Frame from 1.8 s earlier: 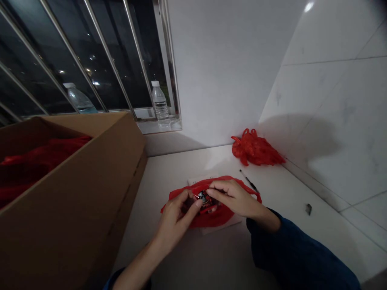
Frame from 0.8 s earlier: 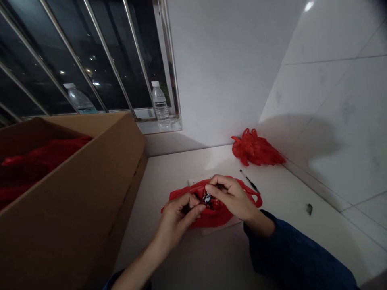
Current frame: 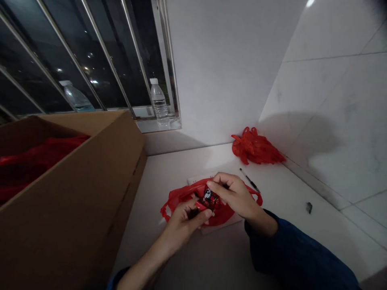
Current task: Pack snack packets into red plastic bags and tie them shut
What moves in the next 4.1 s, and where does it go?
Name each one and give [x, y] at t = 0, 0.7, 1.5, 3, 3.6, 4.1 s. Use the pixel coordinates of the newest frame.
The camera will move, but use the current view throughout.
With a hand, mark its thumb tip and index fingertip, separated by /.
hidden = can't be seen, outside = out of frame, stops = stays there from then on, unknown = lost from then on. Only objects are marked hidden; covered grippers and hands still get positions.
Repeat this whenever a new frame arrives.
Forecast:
red plastic bag: [214, 212] [212, 206] [216, 200] [209, 202] [207, 206] [206, 200]
red and black snack packet: [207, 199] [216, 205] [221, 198] hidden hidden hidden
left hand: [214, 211]/[212, 217] [175, 207]/[167, 206] [171, 192]/[164, 200] [203, 180]/[197, 172] [202, 173]/[208, 169] [187, 165]/[194, 163]
right hand: [208, 183]/[217, 194] [243, 186]/[244, 178] [267, 185]/[282, 193] [214, 159]/[205, 166] [213, 181]/[209, 183] [217, 188]/[218, 191]

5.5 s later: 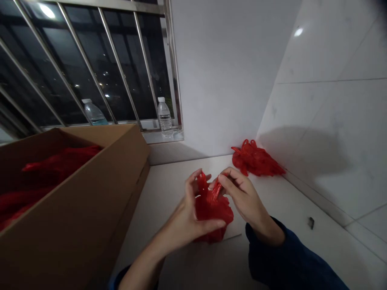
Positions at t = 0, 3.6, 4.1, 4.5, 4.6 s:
red plastic bag: hidden [246, 155] [243, 153] [226, 156] [213, 170]
right hand: [219, 177]/[219, 184] [264, 175]/[263, 176] [242, 160]/[243, 156] [237, 152]/[236, 155] [228, 164]/[228, 168]

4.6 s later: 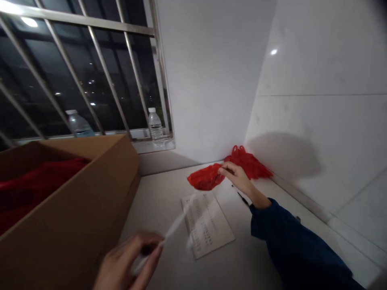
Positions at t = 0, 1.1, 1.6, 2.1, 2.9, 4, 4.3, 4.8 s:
red plastic bag: [206, 177] [204, 223] [198, 222] [206, 237] [207, 231] [206, 219] stops
left hand: [167, 242]/[168, 237] [197, 234]/[199, 216] [171, 212]/[171, 211] [183, 251]/[183, 263] [188, 252]/[185, 226] [197, 226]/[192, 224] [197, 227]/[194, 219] [196, 226]/[192, 223]
right hand: [220, 171]/[220, 174] [222, 221]/[216, 209] [232, 205]/[233, 205] [214, 240]/[210, 238] [224, 243]/[213, 217] [215, 210]/[208, 206] [220, 202]/[214, 198] [219, 205]/[212, 199]

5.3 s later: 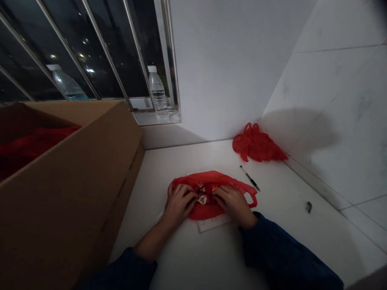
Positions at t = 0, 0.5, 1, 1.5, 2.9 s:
red plastic bag: [209, 196] [210, 199] [211, 196] [211, 199] [209, 219]
left hand: [195, 198]/[198, 197] [200, 205]/[201, 196] [193, 195]/[197, 187] [173, 199]/[166, 189] [184, 162]/[200, 158]
right hand: [217, 197]/[213, 197] [224, 200]/[215, 188] [226, 189]/[219, 182] [253, 206]/[259, 192] [205, 191]/[211, 152]

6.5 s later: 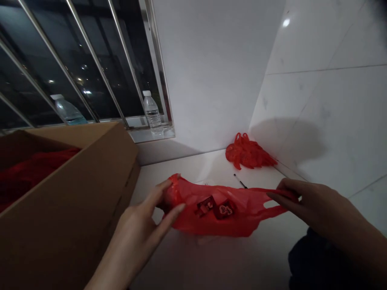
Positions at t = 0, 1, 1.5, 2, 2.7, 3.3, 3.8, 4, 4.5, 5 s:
red plastic bag: [215, 211] [190, 226] [194, 232] [201, 221] [192, 227] [186, 211] [200, 207] [204, 223] [186, 220] [187, 223]
left hand: [179, 208]/[175, 181] [161, 181]/[181, 167] [195, 196]/[208, 188] [199, 195]/[194, 182] [190, 185]/[198, 185] [158, 175]/[169, 169] [211, 223]/[197, 175] [206, 213]/[210, 203] [194, 193]/[196, 200] [193, 189]/[195, 199]
right hand: [270, 195]/[287, 203] [191, 210]/[197, 162] [182, 210]/[181, 175] [208, 176]/[197, 177] [202, 197]/[203, 198] [222, 214]/[225, 208] [207, 190]/[201, 189] [207, 200]/[203, 188] [183, 255]/[171, 211] [180, 249]/[171, 224]

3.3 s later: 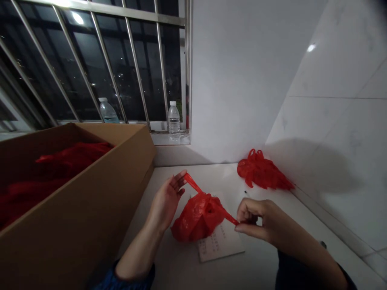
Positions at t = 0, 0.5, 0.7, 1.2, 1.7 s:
red plastic bag: [198, 217] [213, 215] [216, 233] [199, 226] [199, 229]
left hand: [176, 176]/[186, 173] [223, 234]/[213, 184] [217, 223]/[222, 214] [210, 200]/[210, 208] [209, 196]/[209, 207]
right hand: [234, 228]/[238, 223] [223, 200]/[217, 198] [222, 210]/[218, 197] [192, 261]/[184, 214] [189, 254]/[182, 227]

